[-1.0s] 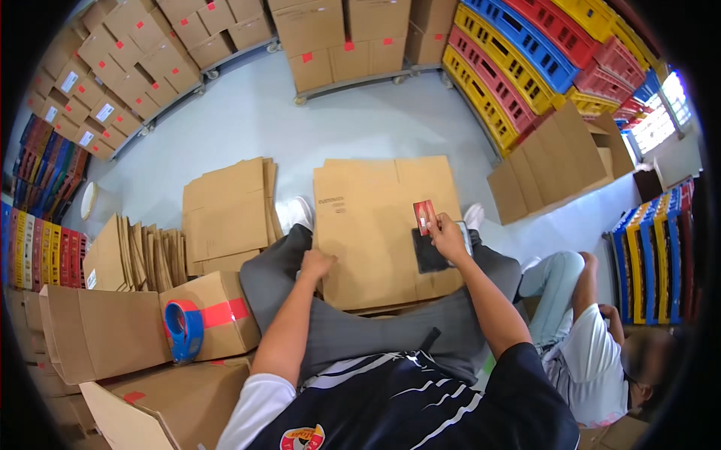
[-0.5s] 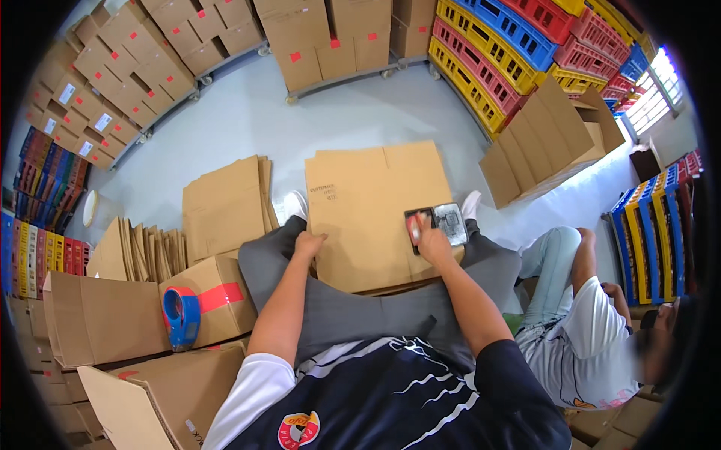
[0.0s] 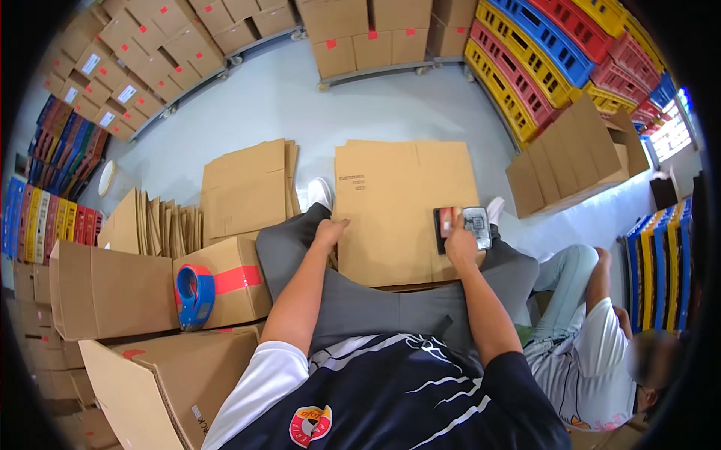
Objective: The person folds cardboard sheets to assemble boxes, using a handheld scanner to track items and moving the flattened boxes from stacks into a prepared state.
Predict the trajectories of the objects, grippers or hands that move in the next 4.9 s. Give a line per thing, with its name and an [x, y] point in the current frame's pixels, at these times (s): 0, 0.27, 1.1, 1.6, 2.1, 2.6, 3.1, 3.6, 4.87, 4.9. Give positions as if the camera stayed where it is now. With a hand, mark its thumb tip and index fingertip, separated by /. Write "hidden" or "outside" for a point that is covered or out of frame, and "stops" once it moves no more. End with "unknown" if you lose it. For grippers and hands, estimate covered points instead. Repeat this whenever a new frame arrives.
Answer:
red hand stamp: [447, 222] [446, 226] [455, 227] [455, 225] [448, 234] [446, 235] [452, 235] [449, 241] stops
flattened cardboard box: [406, 211] [406, 214] [389, 188] [382, 179] [247, 122] [223, 162] [259, 181] stops
left hand: [348, 221]/[343, 228] [348, 219]/[347, 228] [335, 196]/[327, 187] [343, 188]/[335, 174] [213, 154]/[202, 148] [191, 193]/[179, 214] [286, 157]/[271, 161] [343, 194]/[326, 184] [323, 161]/[324, 173] [322, 157]/[322, 170]
right hand: [451, 229]/[463, 214] [449, 232]/[462, 218] [458, 234]/[464, 232] [459, 232]/[466, 230] [450, 236]/[462, 235] [449, 240]/[460, 231] [450, 228]/[460, 217] [452, 243]/[460, 236] [453, 251]/[459, 234] [454, 252]/[460, 235]

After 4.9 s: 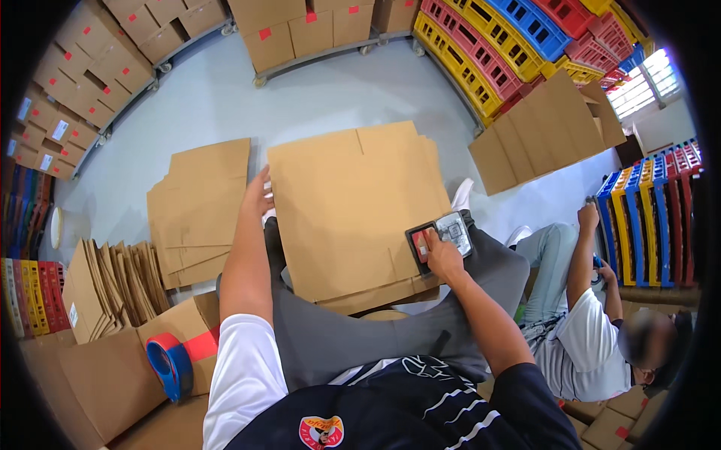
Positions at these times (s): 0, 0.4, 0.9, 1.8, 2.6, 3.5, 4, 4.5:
left hand: [267, 166]/[269, 178] [276, 169]/[275, 180] [267, 165]/[269, 181] [264, 164]/[274, 170] [267, 168]/[269, 176] [273, 164]/[272, 159] [249, 155]/[269, 149] [287, 182]/[265, 174]

